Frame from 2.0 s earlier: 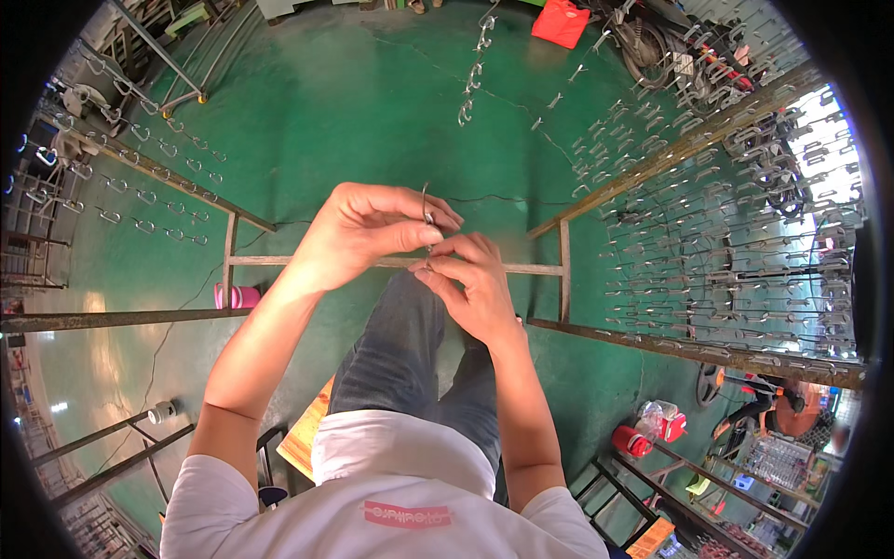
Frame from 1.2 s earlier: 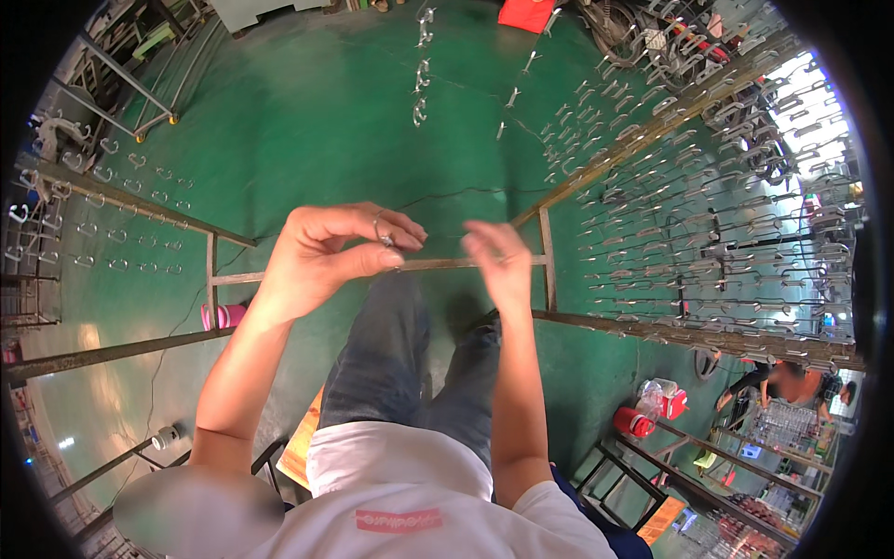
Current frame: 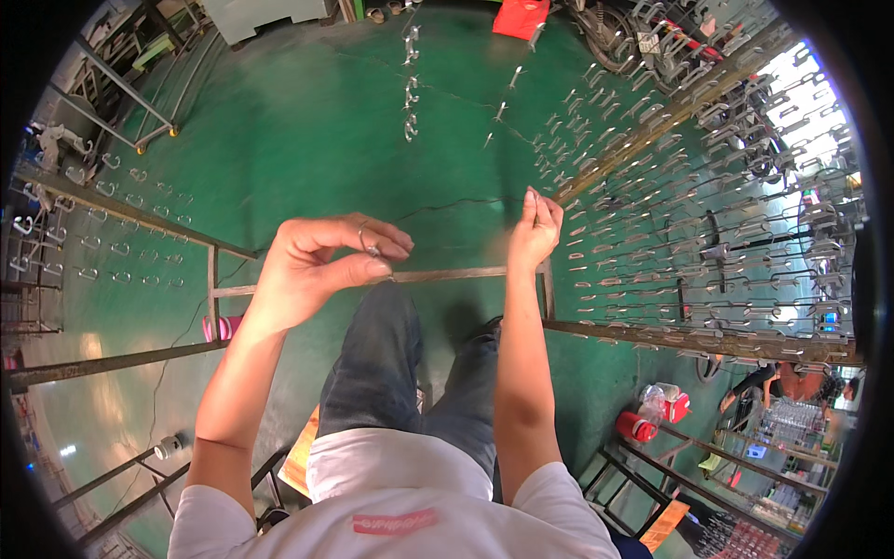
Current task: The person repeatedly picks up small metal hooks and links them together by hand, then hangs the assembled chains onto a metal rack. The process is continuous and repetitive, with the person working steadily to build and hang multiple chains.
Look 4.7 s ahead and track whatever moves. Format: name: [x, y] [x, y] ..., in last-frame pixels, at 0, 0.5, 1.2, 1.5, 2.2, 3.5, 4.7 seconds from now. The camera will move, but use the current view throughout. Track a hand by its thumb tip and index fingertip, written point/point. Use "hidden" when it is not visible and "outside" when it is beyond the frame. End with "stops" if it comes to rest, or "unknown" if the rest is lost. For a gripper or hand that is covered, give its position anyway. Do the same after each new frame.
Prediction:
chain of thin wire hooks: [370, 247] [396, 253] [394, 269] [395, 270] [393, 280] [347, 264] [347, 271]
left hand: [384, 271]/[385, 258] [390, 296]/[398, 272] [376, 324]/[383, 293] [378, 308]/[381, 296] [381, 318]/[385, 306] [362, 293]/[366, 269] [363, 299]/[369, 277]
right hand: [531, 194]/[531, 191] [402, 312]/[398, 306] [392, 310]/[390, 303] [387, 320]/[382, 315] [392, 317]/[387, 311] [533, 168]/[549, 174] [536, 180]/[538, 180]

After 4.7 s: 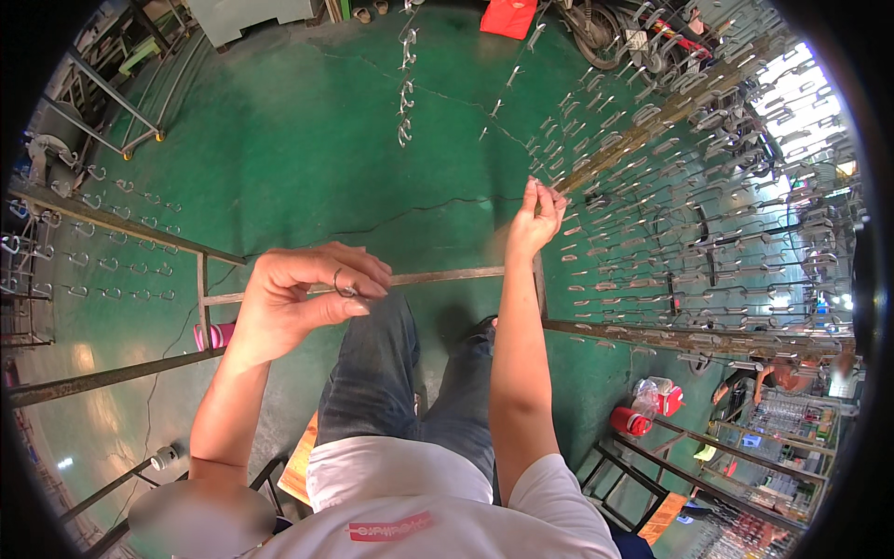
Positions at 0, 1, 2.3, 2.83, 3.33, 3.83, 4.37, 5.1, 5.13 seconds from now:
chain of thin wire hooks: [346, 288] [393, 280] [382, 312] [379, 270] [367, 261] [354, 251] [332, 259] [392, 159] [398, 151]
left hand: [364, 316]/[369, 293] [391, 354]/[396, 320] [388, 333]/[393, 318] [383, 281]/[400, 260] unknown
right hand: [529, 183]/[532, 183] [413, 328]/[412, 321] [422, 321]/[427, 304] unknown

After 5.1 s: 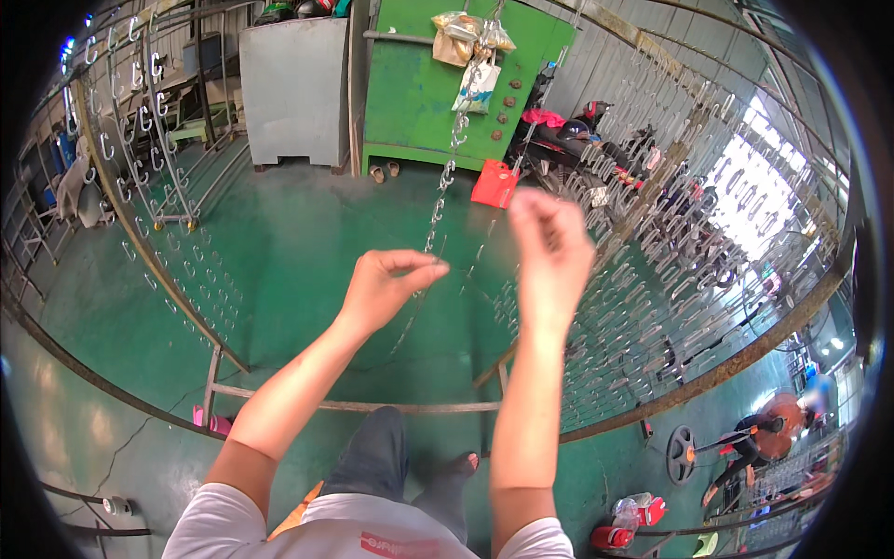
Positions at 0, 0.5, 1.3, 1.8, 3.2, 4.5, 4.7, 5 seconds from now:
chain of thin wire hooks: [430, 285] [497, 222] [597, 62] [602, 16] hidden hidden hidden hidden
short chain of wire hooks: hidden hidden hidden hidden [453, 389] [482, 331] [481, 318] [479, 317]
left hand: [438, 271]/[439, 266] [496, 226]/[490, 218] [431, 241]/[433, 218] [381, 247]/[390, 235] [468, 329]/[470, 325] [485, 314]/[482, 309] [478, 315]/[475, 312] [476, 315]/[473, 313]
right hand: [519, 198]/[525, 190] [508, 219]/[512, 214] [601, 51]/[600, 55] [601, 5]/[602, 8] [453, 390]/[454, 386] [478, 336]/[482, 333] [475, 323]/[482, 317] [474, 322]/[479, 318]

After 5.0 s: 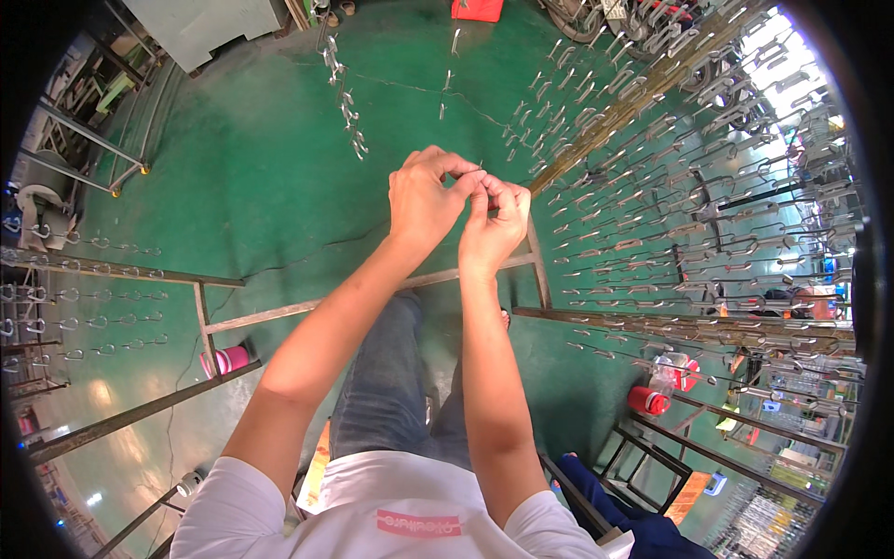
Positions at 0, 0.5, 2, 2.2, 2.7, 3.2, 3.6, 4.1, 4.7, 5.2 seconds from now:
chain of flat metal clips: [448, 80] [448, 80] [466, 56] [464, 56] [465, 17] [468, 21] [462, 60] stops
short chain of wire hooks: [483, 177] [482, 169] [465, 160] [466, 160] [466, 158] [460, 159] [451, 158] [443, 155] stops
left hand: [477, 177]/[472, 174] [450, 136]/[427, 105] [443, 143]/[443, 137] [439, 143]/[440, 137] [434, 140]/[435, 135] [435, 144]/[439, 137] stops
right hand: [475, 186]/[484, 179] [477, 176]/[484, 173] [464, 168]/[468, 166] [462, 169]/[467, 167] [464, 164]/[469, 163] [459, 168]/[463, 165] [451, 166]/[455, 161] [441, 161]/[446, 156] stops

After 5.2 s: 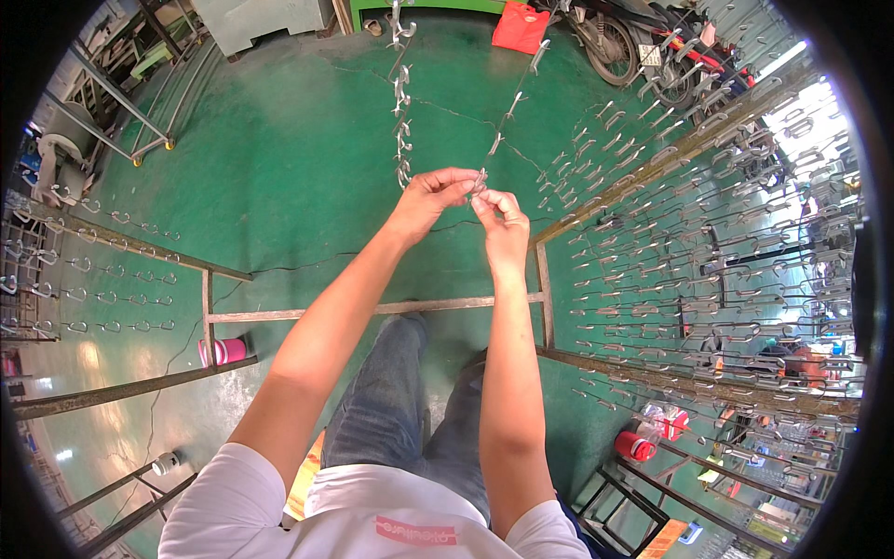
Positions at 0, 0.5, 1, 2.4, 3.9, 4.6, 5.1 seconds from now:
chain of flat metal clips: [515, 103] [511, 112] [542, 82] [549, 36] [512, 70] [512, 117] [512, 117]
left hand: [469, 183]/[478, 176] [467, 183]/[477, 176] [457, 195]/[465, 178] [390, 306]/[400, 294] outside [458, 210]/[460, 191] [470, 216]/[468, 189]

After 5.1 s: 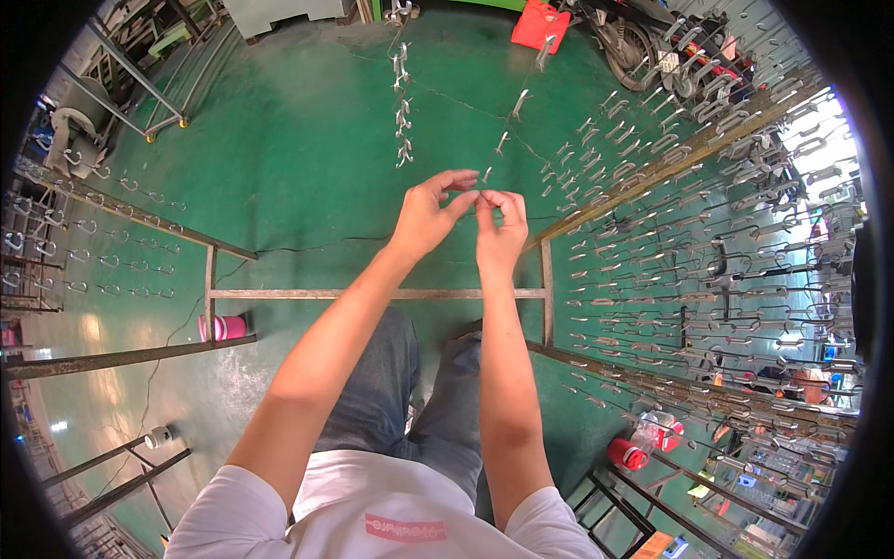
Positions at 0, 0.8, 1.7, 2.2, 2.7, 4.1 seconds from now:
left hand: [472, 201]/[471, 174] [472, 185]/[465, 179] [486, 185]/[472, 170] [477, 176]/[473, 164] [478, 179]/[479, 171] [474, 194]/[469, 187]

